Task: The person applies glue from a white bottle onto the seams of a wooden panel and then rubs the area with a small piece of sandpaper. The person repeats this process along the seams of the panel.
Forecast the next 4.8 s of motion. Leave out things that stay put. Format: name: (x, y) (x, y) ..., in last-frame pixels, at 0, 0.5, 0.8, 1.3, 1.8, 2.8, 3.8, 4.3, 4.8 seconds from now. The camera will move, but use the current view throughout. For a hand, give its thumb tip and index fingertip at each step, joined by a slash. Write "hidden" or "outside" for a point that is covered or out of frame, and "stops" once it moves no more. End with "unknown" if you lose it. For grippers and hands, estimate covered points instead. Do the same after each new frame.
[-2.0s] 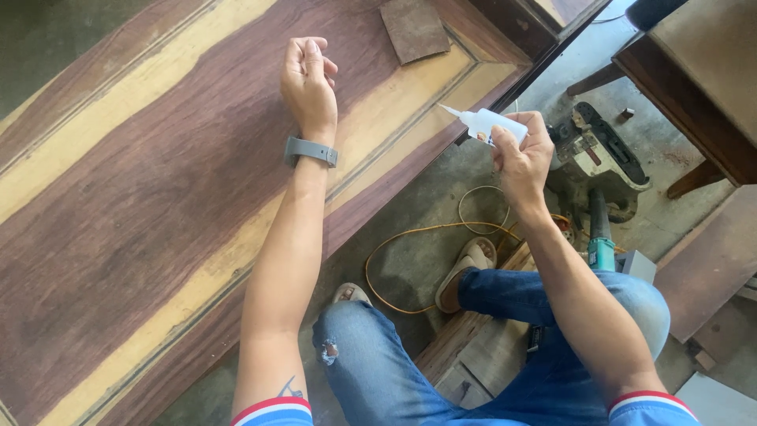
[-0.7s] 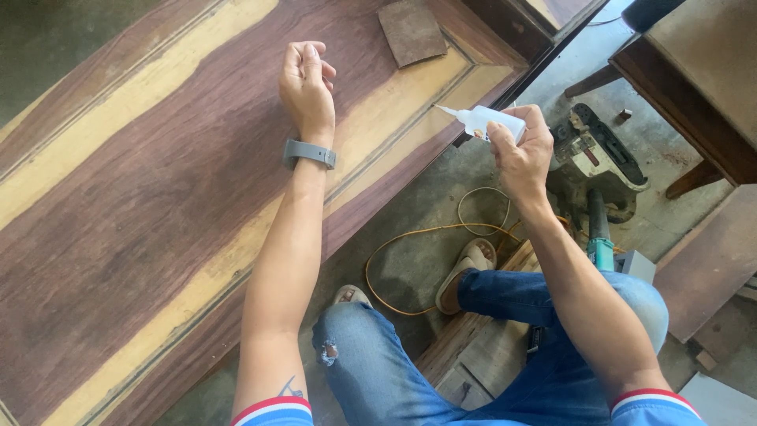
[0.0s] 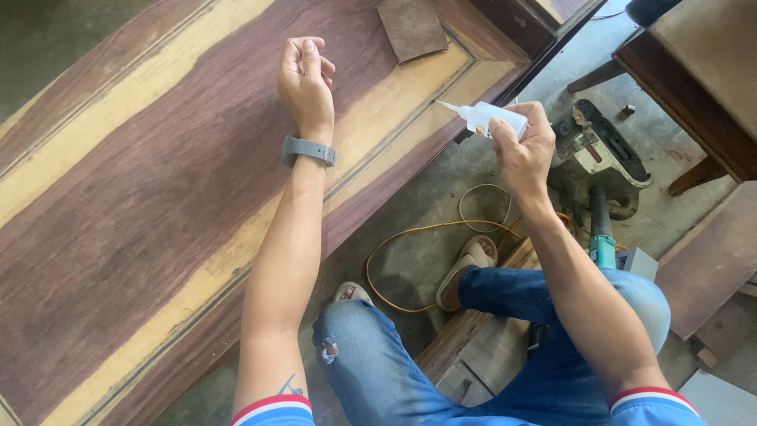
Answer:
white glue bottle: (492, 121) (445, 78) (354, 63) (319, 56) stops
small brown sandpaper piece: (413, 28) (413, 28) (413, 28) (410, 17) (471, 48) (466, 91) (454, 88) (462, 108) (448, 83)
left hand: (306, 44)/(325, 51) (393, 75)/(403, 58) (375, 63)/(366, 54) (350, 56)/(304, 18) (353, 59)/(301, 17) (353, 57)/(312, 42) (351, 55)/(313, 44) stops
right hand: (496, 119)/(503, 117) (436, 109)/(461, 83) (371, 91)/(388, 57) (412, 25)/outside (460, 68)/(482, 34) (487, 115)/(442, 94) (448, 118)/(428, 91) (479, 149)/(432, 117) (451, 116)/(425, 90)

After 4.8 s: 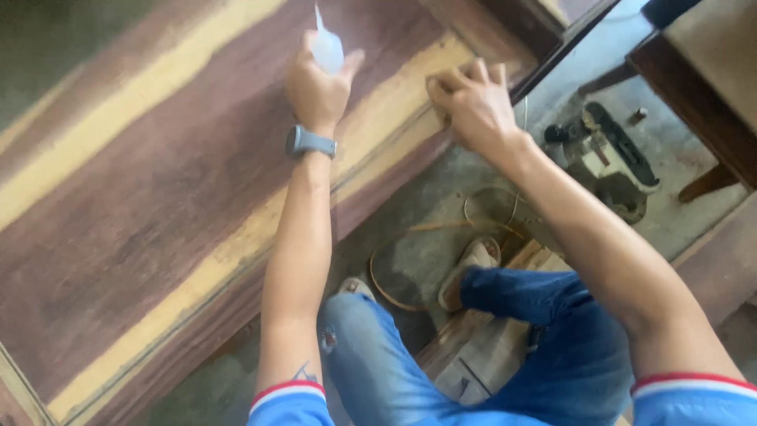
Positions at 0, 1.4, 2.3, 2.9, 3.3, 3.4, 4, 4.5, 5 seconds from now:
white glue bottle: (326, 50) (329, 50) (351, 107) (361, 108) (355, 102) (352, 102) (358, 111) stops
small brown sandpaper piece: (455, 84) (466, 91) (471, 53) (465, 66) (455, 75) (451, 104) (462, 62) stops
left hand: (361, 53)/(326, 46) (364, 55)/(326, 48) (361, 127)/(349, 96) (369, 123)/(366, 96) (364, 116)/(361, 88) (361, 116)/(357, 89) (364, 125)/(366, 96) stops
right hand: (457, 117)/(432, 90) (486, 127)/(438, 95) (482, 70)/(446, 43) (462, 89)/(446, 57) (454, 102)/(438, 79) (471, 124)/(433, 110) (473, 86)/(446, 45) stops

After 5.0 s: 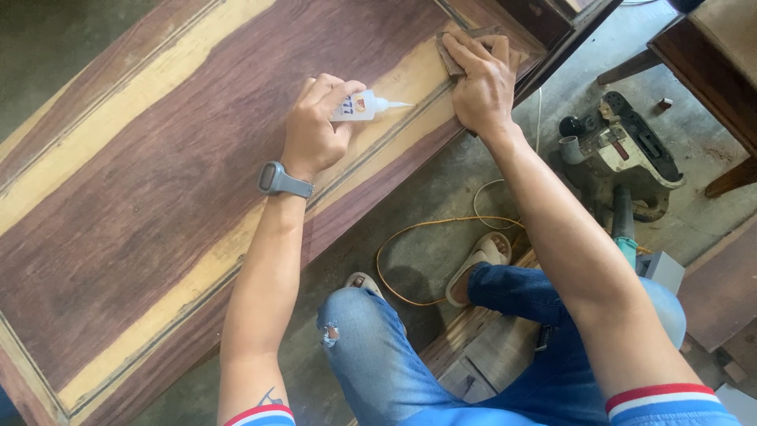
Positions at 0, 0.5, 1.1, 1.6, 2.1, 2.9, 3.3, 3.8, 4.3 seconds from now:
white glue bottle: (356, 106) (357, 105) (318, 74) (306, 69) (307, 70) (307, 73) (310, 74) stops
small brown sandpaper piece: (462, 52) (462, 51) (461, 125) (434, 106) (452, 124) (437, 101) (444, 108) (440, 94) (447, 112)
left hand: (359, 114)/(365, 92) (355, 113)/(365, 91) (337, 89)/(316, 62) (322, 86)/(297, 66) (320, 81)/(300, 66) (318, 81)/(299, 67) (321, 80)/(301, 69) stops
right hand: (476, 78)/(448, 35) (476, 79)/(447, 34) (469, 151)/(428, 123) (461, 125)/(413, 99) (473, 149)/(426, 123) (441, 107)/(426, 90) (460, 117)/(434, 114) (458, 125)/(417, 98) (468, 154)/(424, 116)

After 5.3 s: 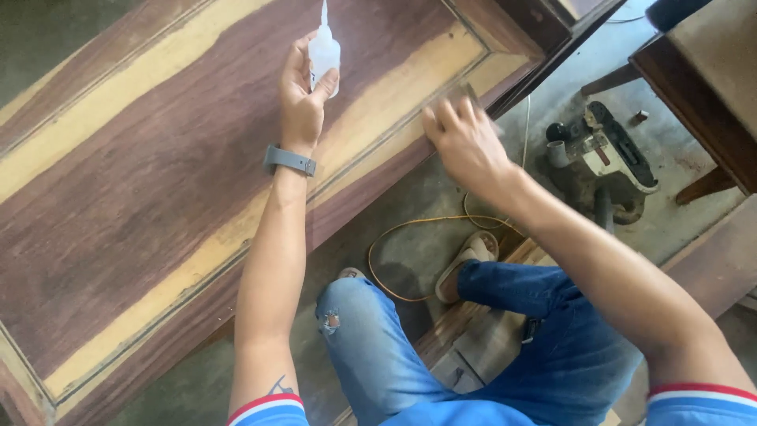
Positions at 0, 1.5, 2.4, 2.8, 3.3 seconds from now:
white glue bottle: (324, 58) (331, 60) (340, 66) stops
small brown sandpaper piece: (453, 105) (446, 108) (446, 93) (491, 93) (439, 146)
left hand: (336, 69)/(324, 38) (344, 73)/(333, 50) (354, 83)/(334, 52) stops
right hand: (456, 141)/(427, 109) (480, 146)/(427, 119) (456, 111)/(421, 88) (524, 126)/(471, 86) (432, 176)/(429, 150)

